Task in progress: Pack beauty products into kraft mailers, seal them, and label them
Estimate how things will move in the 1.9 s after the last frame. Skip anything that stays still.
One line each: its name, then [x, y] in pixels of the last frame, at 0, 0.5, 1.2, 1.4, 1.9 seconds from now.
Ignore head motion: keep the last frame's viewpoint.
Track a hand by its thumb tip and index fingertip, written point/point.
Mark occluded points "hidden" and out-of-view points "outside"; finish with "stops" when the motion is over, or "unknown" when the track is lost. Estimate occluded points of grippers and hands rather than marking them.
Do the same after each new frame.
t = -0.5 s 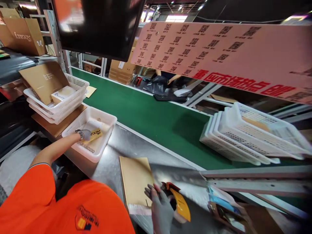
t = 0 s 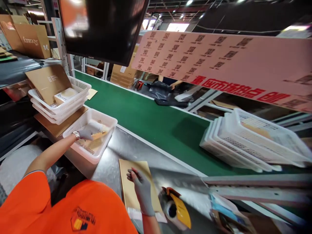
small kraft beauty pouch: hidden [126, 149] [139, 185] [139, 187] [139, 182]
right hand: [131, 170]/[130, 169] [145, 166]/[139, 171] [156, 196]/[154, 197] [161, 200]/[157, 203] [154, 187]/[152, 179]

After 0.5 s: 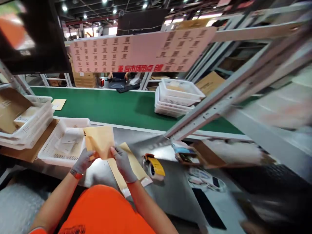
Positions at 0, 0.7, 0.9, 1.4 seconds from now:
small kraft beauty pouch: [100, 142] [121, 166] [121, 168] [120, 164]
left hand: [99, 150]/[98, 145] [116, 162]/[116, 165] stops
right hand: [112, 147]/[112, 154] [128, 167]/[129, 169] [132, 168]/[132, 172] [127, 161]/[127, 155]

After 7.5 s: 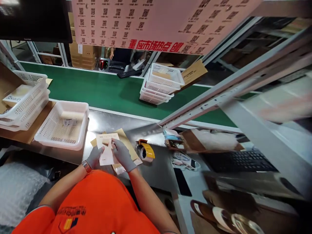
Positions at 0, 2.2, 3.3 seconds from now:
white sachet in clear wrap: [107, 148] [122, 171] [122, 163]
left hand: [105, 146]/[106, 145] [118, 166]/[113, 169] [107, 158]/[108, 156]
right hand: [114, 144]/[111, 139] [125, 177]/[125, 167] [127, 169]/[127, 159]

